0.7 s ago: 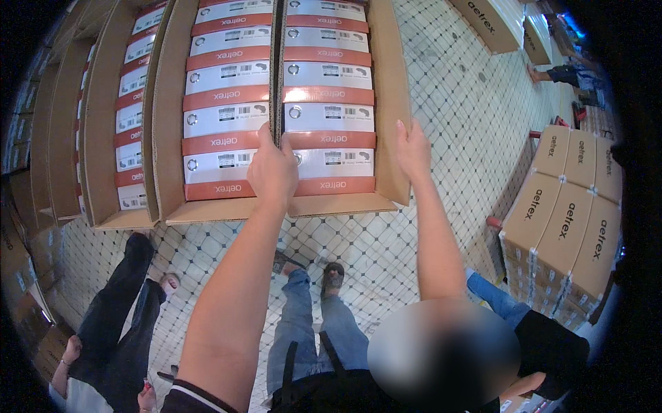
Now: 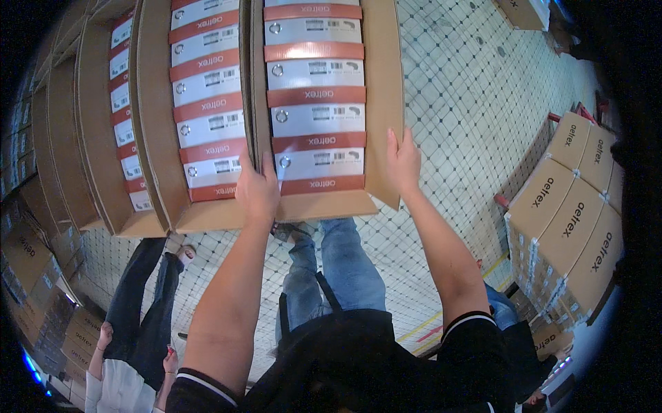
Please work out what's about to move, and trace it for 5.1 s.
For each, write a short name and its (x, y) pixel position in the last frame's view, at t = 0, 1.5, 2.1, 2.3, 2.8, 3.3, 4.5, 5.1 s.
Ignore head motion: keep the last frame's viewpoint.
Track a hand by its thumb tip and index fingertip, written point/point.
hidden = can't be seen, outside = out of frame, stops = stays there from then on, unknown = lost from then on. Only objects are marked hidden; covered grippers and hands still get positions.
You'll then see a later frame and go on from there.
open cardboard carton of shoe boxes: (319, 91) (318, 62) (316, 59) stops
left hand: (265, 155)/(246, 145) (274, 180)/(257, 172) (275, 172)/(259, 164) (275, 168)/(259, 161) (277, 168)/(262, 162) (276, 164)/(260, 159) (291, 334)/(290, 334) (359, 336)/(355, 332)
right hand: (389, 134)/(394, 133) outside (330, 202)/(322, 189) (319, 34)/(317, 28) (323, 3)/outside (329, 87)/(329, 50) (340, 285)/(337, 275) (478, 217)/(478, 219)

